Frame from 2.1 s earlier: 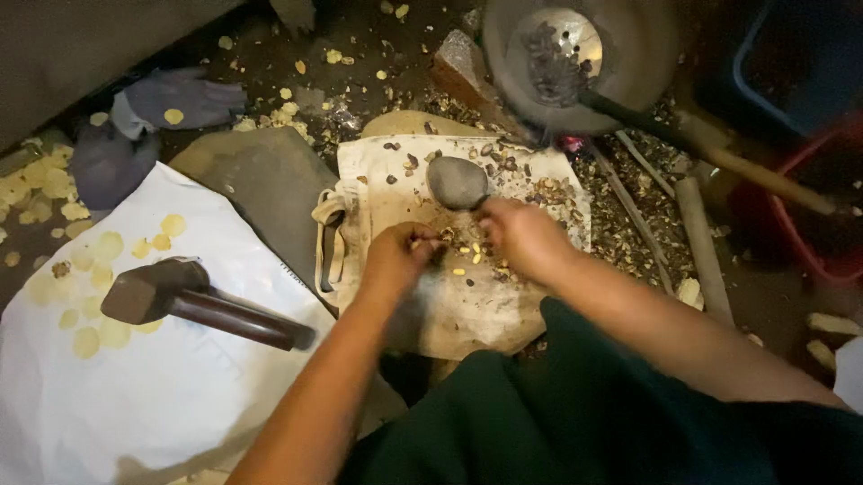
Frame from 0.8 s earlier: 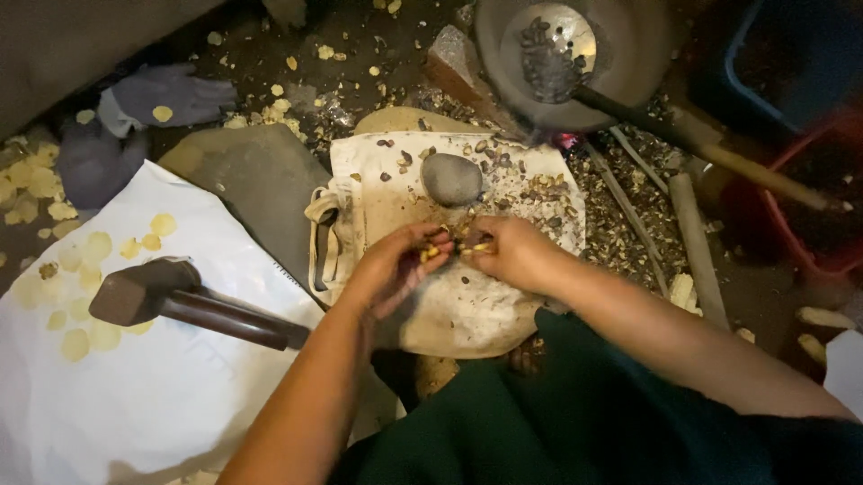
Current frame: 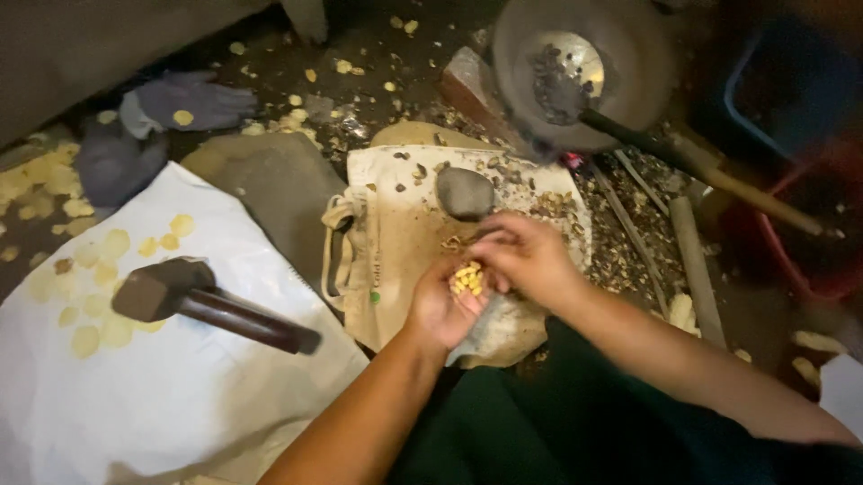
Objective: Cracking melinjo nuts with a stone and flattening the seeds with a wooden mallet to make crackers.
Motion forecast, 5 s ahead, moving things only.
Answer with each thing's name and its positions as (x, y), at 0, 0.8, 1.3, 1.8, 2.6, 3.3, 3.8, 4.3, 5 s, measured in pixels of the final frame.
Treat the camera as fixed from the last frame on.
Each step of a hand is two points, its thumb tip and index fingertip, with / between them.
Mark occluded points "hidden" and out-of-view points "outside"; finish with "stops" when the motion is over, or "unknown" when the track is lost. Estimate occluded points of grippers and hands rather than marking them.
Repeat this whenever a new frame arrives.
dark brown mallet: (197, 300) (183, 299) (153, 312) (144, 339) (116, 354) (59, 368) (86, 374) (43, 363) outside
left hand: (471, 248)/(481, 257) (143, 350)/(133, 342) (160, 345)/(150, 343) (110, 378)/(80, 372) (94, 379)/(92, 374) (90, 390)/(78, 389) (47, 412)/(36, 406) (43, 367)/(23, 374) (46, 413)/(9, 411)
right hand: (478, 252)/(479, 228) (190, 325)/(221, 275) (177, 342)/(199, 309) (160, 360)/(193, 326) (148, 378)/(176, 350) (92, 385)/(118, 350) (123, 386)/(138, 350) (75, 384)/(104, 346) outside/(25, 324)

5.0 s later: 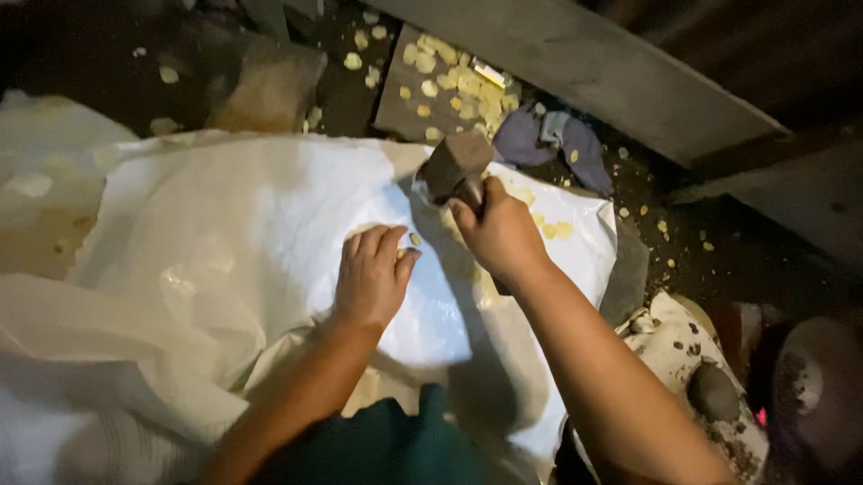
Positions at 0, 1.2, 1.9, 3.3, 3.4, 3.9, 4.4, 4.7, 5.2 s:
dark brown mallet: (461, 178) (449, 246) (561, 335) (506, 246) (485, 255) (464, 234) (464, 229) (500, 180) (450, 193)
white plastic sheet: (317, 276) (317, 276) (353, 241) (342, 242) stops
left hand: (415, 252)/(405, 228) (410, 269)/(398, 240) (477, 256)/(482, 247) (422, 252)/(431, 239) (425, 238)/(438, 226) (409, 235)/(397, 193) (411, 250)/(415, 237) (420, 212)/(422, 205) (393, 248)/(397, 236)
right hand: (454, 206)/(479, 199) (449, 277)/(471, 267) (551, 354)/(572, 349) (498, 274)/(519, 269) (482, 281)/(505, 268) (462, 262)/(487, 249) (462, 256)/(485, 249) (488, 211)/(507, 216) (441, 221)/(467, 218)

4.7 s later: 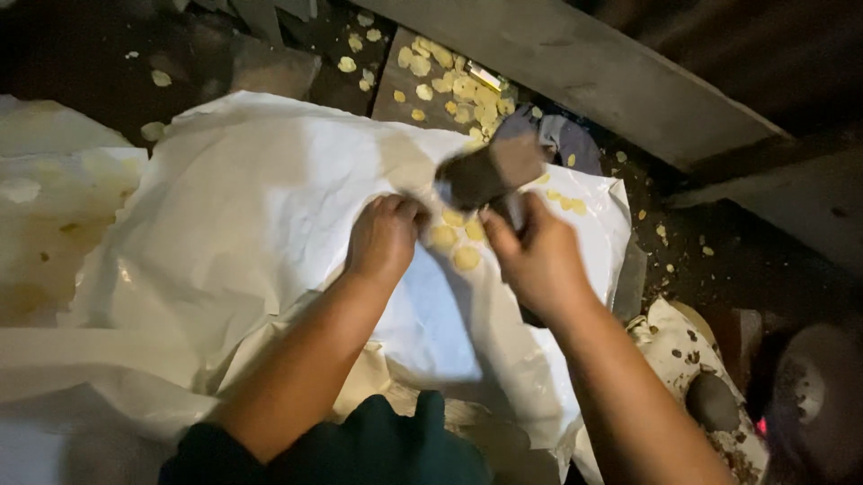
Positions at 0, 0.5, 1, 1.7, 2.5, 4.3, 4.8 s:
dark brown mallet: (495, 186) (445, 199) (471, 189) (442, 227) (447, 264) (556, 308) (568, 316)
left hand: (415, 217)/(417, 211) (386, 255)/(390, 242) (406, 247)/(397, 211) (382, 266)/(371, 255) (376, 265)/(377, 251) unknown
right hand: (482, 217)/(502, 222) (435, 228)/(462, 224) (469, 215)/(484, 226) (439, 259)/(468, 240) (448, 294)/(472, 287) (551, 340)/(565, 336) (675, 410)/(682, 401)

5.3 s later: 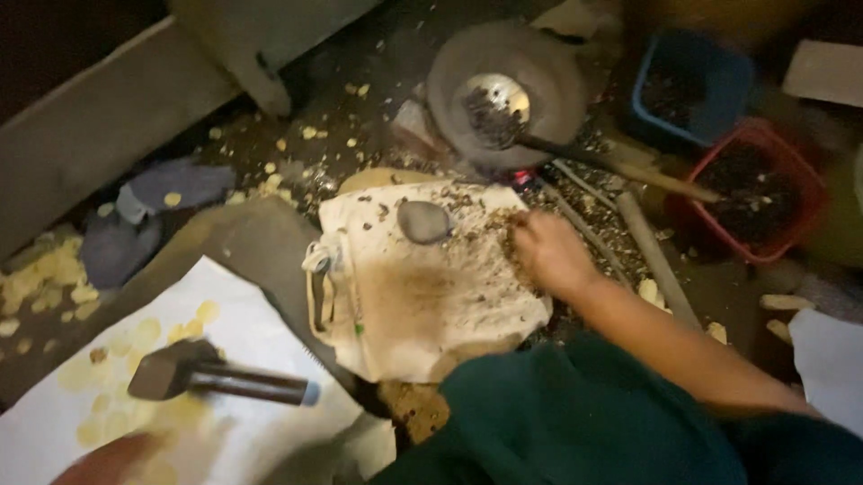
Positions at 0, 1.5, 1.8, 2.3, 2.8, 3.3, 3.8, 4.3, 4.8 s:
round grey stone: (423, 221) (423, 221) (423, 221) (423, 221) (423, 221) (421, 219) (468, 227) (455, 276) (473, 276)
handful of melinjo nuts: hidden hidden hidden (476, 108) (481, 124) (440, 193) (423, 276) hidden hidden
left hand: outside/(198, 438) (459, 286)/(445, 284) (460, 284)/(447, 286) (456, 288)/(443, 288) (418, 240)/(431, 247) (403, 237)/(430, 234) (433, 282)/(434, 265) (425, 282)/(425, 265) (439, 270)/(432, 265)
right hand: (515, 246)/(526, 243) (653, 183)/(639, 169) (517, 124)/(529, 123) (474, 120)/(482, 111) (474, 144)/(477, 122) (442, 215)/(422, 180) (458, 247)/(462, 217) (447, 295)/(440, 264) (462, 292)/(459, 258)

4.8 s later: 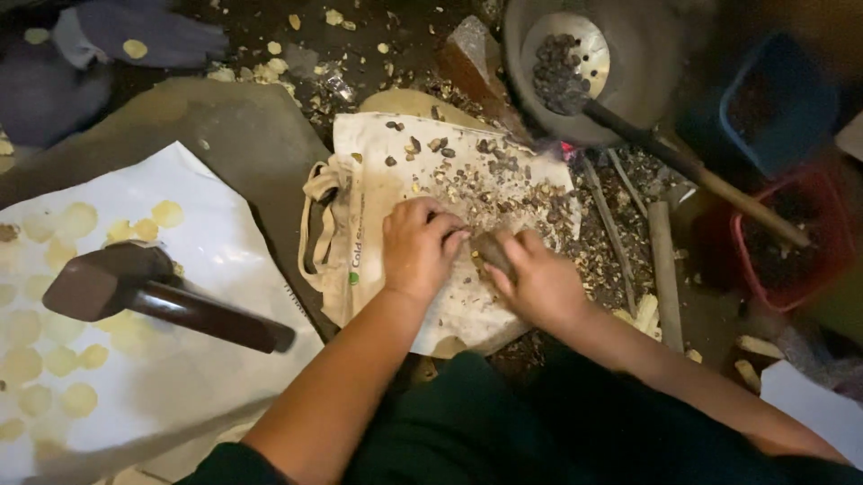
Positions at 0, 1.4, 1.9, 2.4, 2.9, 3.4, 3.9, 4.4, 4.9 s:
round grey stone: (496, 252) (469, 213) (457, 227) (466, 236) (461, 221) (489, 226) (501, 216) stops
handful of melinjo nuts: hidden (430, 230) hidden hidden hidden (379, 262) hidden hidden hidden
left hand: (465, 236)/(458, 229) (430, 233)/(427, 218) (434, 242)/(427, 212) (438, 236)/(430, 227) (427, 241)/(422, 222) (402, 257)/(389, 250) (382, 343)/(380, 340) (430, 383)/(419, 395) (447, 323)/(455, 323)
right hand: (489, 270)/(495, 230) (463, 233)/(470, 197) (460, 252)/(460, 211) (465, 261)/(469, 221) (457, 244)/(464, 204) (493, 262)/(467, 218) (500, 258)/(505, 249) (481, 272)/(488, 251) (455, 218)/(444, 206)

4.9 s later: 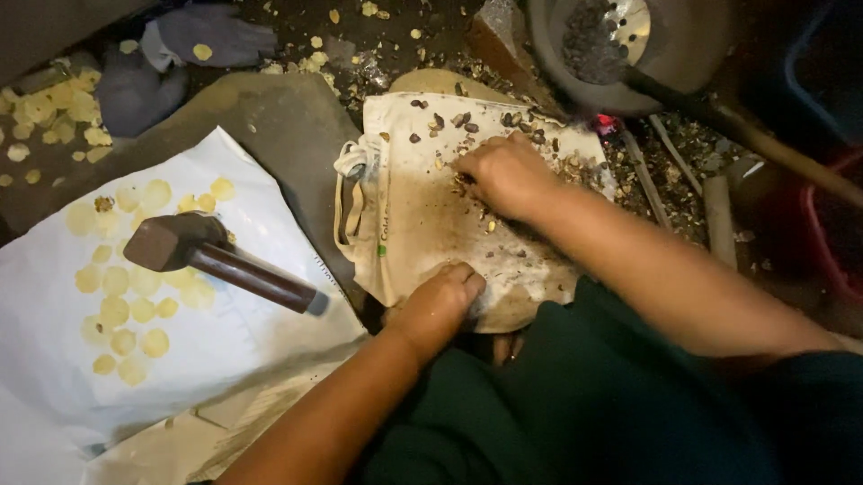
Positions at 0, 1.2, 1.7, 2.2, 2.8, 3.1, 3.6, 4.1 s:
dark brown mallet: (206, 255) (206, 255) (206, 255) (206, 255) (206, 255) (206, 255) (206, 255) (212, 212)
handful of melinjo nuts: hidden (411, 239) (408, 235) (409, 239) (419, 260) (427, 256) hidden hidden
left hand: (468, 294)/(476, 294) (401, 210)/(415, 215) (406, 208)/(416, 212) (404, 206)/(417, 208) (412, 232)/(424, 241) (430, 234)/(438, 235) (90, 111)/(111, 102) (143, 239)/(148, 231)
right hand: (475, 190)/(465, 178) (458, 194)/(465, 201) (455, 173)/(449, 161) (451, 174)/(447, 162) (479, 151)/(467, 134) (456, 212)/(450, 195) (276, 222)/(269, 202) (211, 240)/(251, 215)

